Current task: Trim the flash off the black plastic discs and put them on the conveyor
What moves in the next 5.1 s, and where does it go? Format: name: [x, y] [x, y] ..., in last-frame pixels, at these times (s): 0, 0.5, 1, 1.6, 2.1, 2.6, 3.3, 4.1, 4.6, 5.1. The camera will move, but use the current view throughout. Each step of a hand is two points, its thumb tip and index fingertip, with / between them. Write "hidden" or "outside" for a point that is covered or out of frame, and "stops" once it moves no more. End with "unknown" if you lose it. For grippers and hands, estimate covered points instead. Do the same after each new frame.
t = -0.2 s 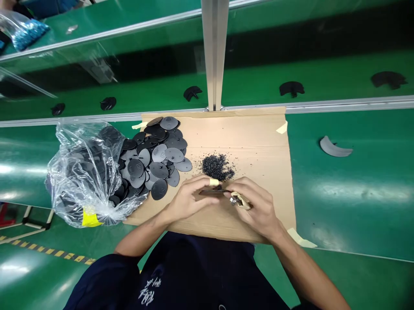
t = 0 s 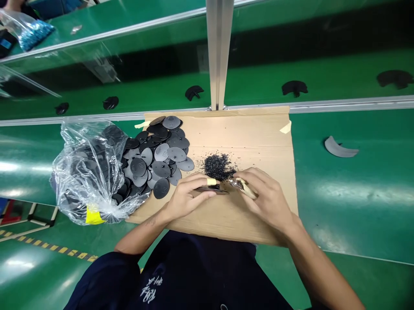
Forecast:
flush cutters with taped handles: [242, 186] [235, 187] [237, 183] [231, 194] [237, 189] [237, 192] [237, 187] [249, 182] [257, 184] [265, 186]
black plastic disc assembly: [212, 189] [214, 189] [214, 187] [221, 182] [221, 193] [223, 195] [222, 194] [225, 175] [149, 93] [137, 99]
curved black plastic piece: [194, 91] [194, 91] [194, 91] [194, 91] [194, 91] [194, 91] [194, 91] [194, 91] [194, 91] [158, 82]
left hand: [218, 193]/[220, 184] [218, 194]/[221, 184] [219, 191]/[224, 180] [214, 185]/[218, 179] [215, 192]/[223, 186] [216, 191]/[224, 185] [216, 194]/[225, 187] [221, 172]/[226, 176] [153, 95]/[155, 94] [183, 89]/[181, 84]
right hand: [238, 184]/[230, 179] [237, 184]/[231, 183] [248, 183]/[240, 184] [235, 186]/[227, 186] [243, 184]/[235, 180] [242, 185]/[235, 181] [248, 185]/[238, 185] [237, 177]/[234, 176] unknown

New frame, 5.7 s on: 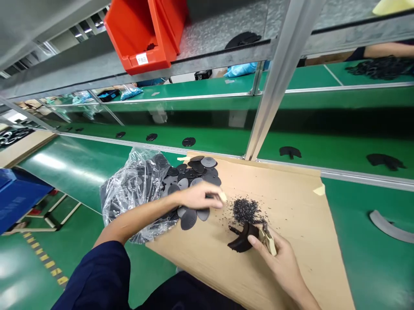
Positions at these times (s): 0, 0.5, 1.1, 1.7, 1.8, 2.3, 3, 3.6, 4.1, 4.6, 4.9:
flush cutters with taped handles: [268, 239] [292, 246] [279, 241] [280, 246] [282, 249] [282, 250] [277, 255] [287, 275] [287, 281] [280, 252] [264, 248]
curved black plastic piece: [243, 239] [258, 238] [246, 241] [247, 240] [248, 240] [246, 238] [246, 237] [254, 256] [254, 259] [239, 244] [239, 244]
black oval plastic disc: [208, 162] [212, 165] [249, 227] [251, 228] [251, 228] [249, 236] [250, 235] [258, 253] [258, 256] [244, 245] [244, 244]
left hand: [221, 200]/[222, 201] [207, 166]/[207, 168] [244, 225]/[245, 213] [248, 226]/[244, 208] [250, 227]/[246, 211] [250, 236]/[250, 227] [252, 240]/[258, 219] [264, 259]/[274, 240] [266, 261]/[272, 244] [254, 256]/[253, 239] [252, 255]/[253, 240]
right hand: [247, 229]/[247, 228] [268, 235]/[270, 239] [259, 232]/[259, 232] [260, 234]/[259, 231] [260, 235]/[260, 232] [261, 243]/[261, 233] [256, 241]/[255, 240] [268, 258]/[261, 244] [268, 262]/[261, 250] [272, 245]/[262, 237] [270, 244]/[260, 238]

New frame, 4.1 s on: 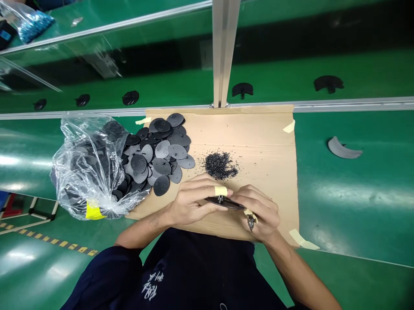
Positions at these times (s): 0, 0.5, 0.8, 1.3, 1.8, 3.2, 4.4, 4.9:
flush cutters with taped handles: [250, 219] [248, 194] [235, 193] [240, 186] [245, 188] [237, 191] [265, 187] [273, 197]
curved black plastic piece: [226, 203] [213, 194] [213, 194] [213, 190] [222, 181] [225, 193] [185, 103] [156, 93]
black oval plastic disc: [224, 204] [213, 196] [213, 195] [213, 192] [220, 180] [224, 195] [185, 103] [156, 93]
curved black plastic piece: [243, 89] [243, 89] [243, 89] [243, 89] [243, 89] [243, 89] [243, 89] [210, 91]
left hand: [231, 207]/[237, 191] [222, 204]/[222, 189] [221, 202]/[221, 189] [226, 199]/[225, 183] [226, 183]/[227, 174] [219, 191]/[227, 185] [181, 101]/[184, 103] [223, 89]/[222, 84]
right hand: [235, 205]/[227, 199] [241, 189]/[232, 184] [240, 188]/[231, 184] [249, 185]/[240, 185] [239, 186]/[235, 181] [249, 184]/[236, 183] [261, 182]/[251, 174] [267, 192]/[261, 183]

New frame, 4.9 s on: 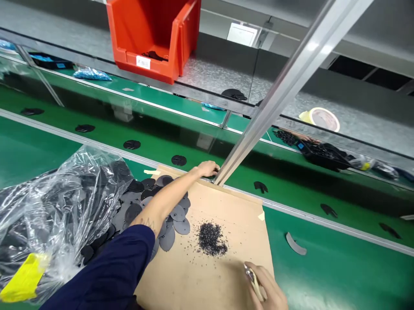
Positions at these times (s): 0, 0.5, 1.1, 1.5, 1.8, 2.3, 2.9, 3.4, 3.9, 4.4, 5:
flush cutters with taped handles: [254, 282] [250, 278] [240, 261] [252, 264] [239, 259] [237, 263] [238, 277] [240, 289] [239, 296] [244, 298] [227, 273]
curved black plastic piece: [212, 174] [210, 164] [227, 257] [236, 260] [230, 262] [225, 264] [221, 263] [221, 277] [220, 285] [222, 282] [215, 271]
black oval plastic disc: hidden hidden [184, 182] [193, 187] [220, 250] [216, 251] [217, 264] [221, 279] [222, 287] [223, 283] [213, 274]
left hand: [217, 173]/[215, 168] [207, 165]/[208, 163] [187, 189]/[187, 187] [191, 190]/[191, 188] [217, 246]/[205, 247] [216, 245]/[208, 244] [224, 269]/[225, 255] [223, 276]/[235, 264] [222, 284]/[236, 275] [227, 285]/[236, 268] [219, 284]/[222, 266]
right hand: [249, 276]/[243, 264] [248, 274]/[238, 259] [228, 254]/[227, 253] [239, 255]/[241, 265] [228, 252]/[222, 247] [224, 256]/[221, 253] [227, 267]/[223, 262] [230, 274]/[226, 273] [233, 282]/[227, 281] [230, 283]/[227, 279] [231, 265]/[222, 258]

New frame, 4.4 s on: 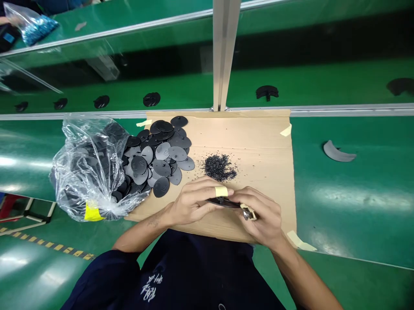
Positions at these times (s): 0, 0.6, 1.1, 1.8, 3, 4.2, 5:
flush cutters with taped handles: [248, 213] [235, 194] [235, 194] [242, 184] [235, 194] [259, 187] [256, 199]
curved black plastic piece: [223, 202] [214, 195] [215, 195] [223, 178] [227, 197] [204, 137] [168, 99]
black oval plastic disc: [223, 203] [213, 197] [214, 197] [222, 179] [226, 199] [204, 138] [168, 100]
left hand: [226, 205]/[235, 190] [221, 204]/[223, 190] [222, 203]/[223, 191] [226, 182]/[226, 174] [218, 193]/[225, 191] [200, 134]/[203, 134] [246, 116]/[244, 117]
right hand: [235, 202]/[227, 200] [239, 187]/[228, 183] [246, 189]/[234, 190] [237, 182]/[231, 179] [251, 186]/[237, 187] [249, 181]/[245, 176] [255, 195]/[249, 191]

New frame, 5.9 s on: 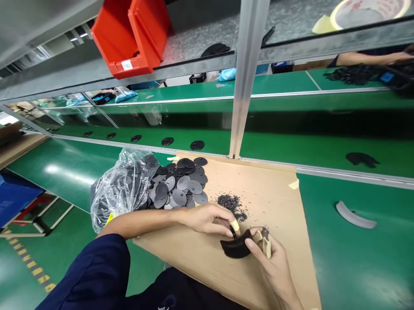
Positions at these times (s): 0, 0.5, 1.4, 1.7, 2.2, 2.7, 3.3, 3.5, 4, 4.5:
flush cutters with taped handles: [266, 242] [258, 230] [249, 227] [247, 227] [246, 228] [247, 230] [247, 230] [246, 231] [245, 239] [246, 251]
curved black plastic piece: [237, 246] [233, 235] [230, 246] [227, 242] [226, 239] [227, 239] [227, 238] [226, 238] [224, 228] [225, 236]
black oval plastic disc: [201, 161] [202, 159] [222, 230] [225, 227] [224, 228] [225, 227] [226, 227] [225, 228] [223, 229] [224, 238]
left hand: [233, 239]/[238, 238] [209, 156]/[208, 151] [211, 225]/[226, 224] [217, 227]/[228, 221] [221, 226]/[227, 213] [223, 225]/[228, 213] [223, 225]/[228, 212] [223, 226]/[228, 212] [226, 230]/[227, 223] [227, 237]/[233, 226]
right hand: [247, 235]/[249, 234] [239, 225]/[243, 223] [234, 221]/[236, 227] [230, 224]/[235, 225] [227, 225]/[233, 227] [228, 224]/[234, 226] [228, 225]/[234, 226] [228, 224]/[233, 226] [228, 229]/[231, 228] [234, 241]/[229, 236]

